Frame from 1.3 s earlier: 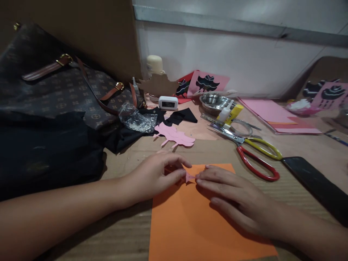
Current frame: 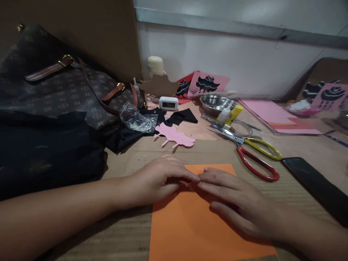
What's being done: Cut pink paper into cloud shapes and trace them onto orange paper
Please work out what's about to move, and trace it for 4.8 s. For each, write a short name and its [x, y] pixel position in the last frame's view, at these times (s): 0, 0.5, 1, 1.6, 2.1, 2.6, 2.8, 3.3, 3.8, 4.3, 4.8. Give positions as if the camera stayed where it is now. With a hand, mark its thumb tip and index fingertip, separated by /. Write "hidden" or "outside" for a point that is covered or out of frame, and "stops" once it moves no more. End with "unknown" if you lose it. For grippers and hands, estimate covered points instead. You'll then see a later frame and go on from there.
small pink paper cutout: [188, 184] [190, 189] [189, 193] [178, 155] [177, 158] [177, 159] [181, 157] [189, 179] [174, 183] [172, 181] [172, 181]
orange paper sheet: [200, 220] [200, 220] [200, 220] [209, 181] [212, 186] [212, 186] [208, 182] [209, 180] [202, 169] stops
clear bottle with cream cap: [156, 74] [156, 74] [156, 74] [156, 74] [156, 74] [156, 74] [156, 74] [156, 74] [156, 74] [156, 74] [152, 66]
left hand: [186, 183]/[200, 184] [190, 190]/[197, 193] [192, 195]/[195, 196] [177, 155]/[180, 157] [174, 158]/[178, 160] [179, 159]/[180, 162] [182, 162]/[184, 162] [188, 182]/[191, 183] [174, 194]/[180, 173] [146, 99]/[149, 97] [148, 79]/[144, 71]
right hand: [215, 205]/[197, 189] [214, 207]/[194, 193] [213, 209]/[193, 194] [215, 189]/[200, 161] unknown

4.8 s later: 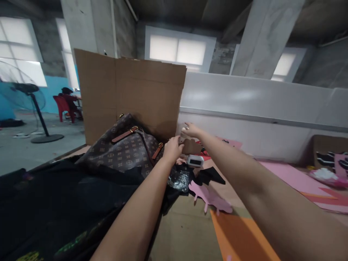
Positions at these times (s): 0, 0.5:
clear bottle with cream cap: [184, 133] [191, 125]
right hand: [182, 130]/[183, 126] [192, 118]/[197, 113]

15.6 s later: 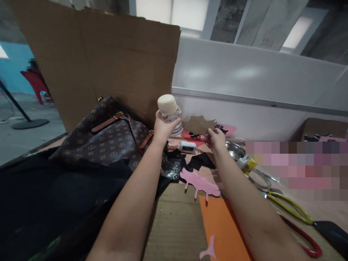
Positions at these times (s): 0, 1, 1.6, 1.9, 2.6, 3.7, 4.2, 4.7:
clear bottle with cream cap: [171, 116] [182, 127] stops
brown cardboard cloud template: [199, 126] [214, 124] [208, 123] [194, 132] [188, 134] stops
large black fabric piece: [163, 186] [163, 186] [163, 186] [163, 186] [163, 186] [163, 186] [163, 186] [151, 188]
left hand: [179, 120]/[167, 109] [179, 124]/[175, 121] [163, 132]/[160, 128] [167, 130]/[165, 127] [170, 132]/[168, 129] [187, 229]/[179, 231] [157, 206]/[158, 181] [157, 187]/[155, 190]
right hand: [206, 126]/[205, 127] [220, 129]/[218, 129] [216, 128]/[214, 128] [204, 131]/[203, 131] [196, 136]/[197, 134] outside [239, 254]/[224, 233] outside/[231, 237]

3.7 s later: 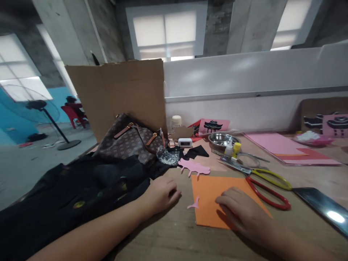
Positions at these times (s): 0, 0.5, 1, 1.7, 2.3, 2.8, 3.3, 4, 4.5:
large black fabric piece: [157, 170] [157, 170] [154, 169] [166, 167] [164, 179] [172, 243] [180, 260] [202, 217] [190, 257]
small black fabric scrap: hidden hidden hidden [169, 185] [168, 193] stops
left hand: [180, 192]/[175, 195] [158, 178]/[159, 164] [158, 167]/[157, 170] [165, 161]/[165, 153] [149, 174]/[158, 164] [184, 214]/[170, 223] [183, 241]/[198, 224] [187, 215]/[192, 206] [170, 224]/[174, 219]
right hand: [222, 208]/[216, 208] [216, 205]/[210, 197] [222, 209]/[215, 199] [225, 213]/[216, 200] [225, 215]/[216, 193] [223, 205]/[216, 188] [218, 219]/[212, 197] [220, 200]/[223, 209] outside

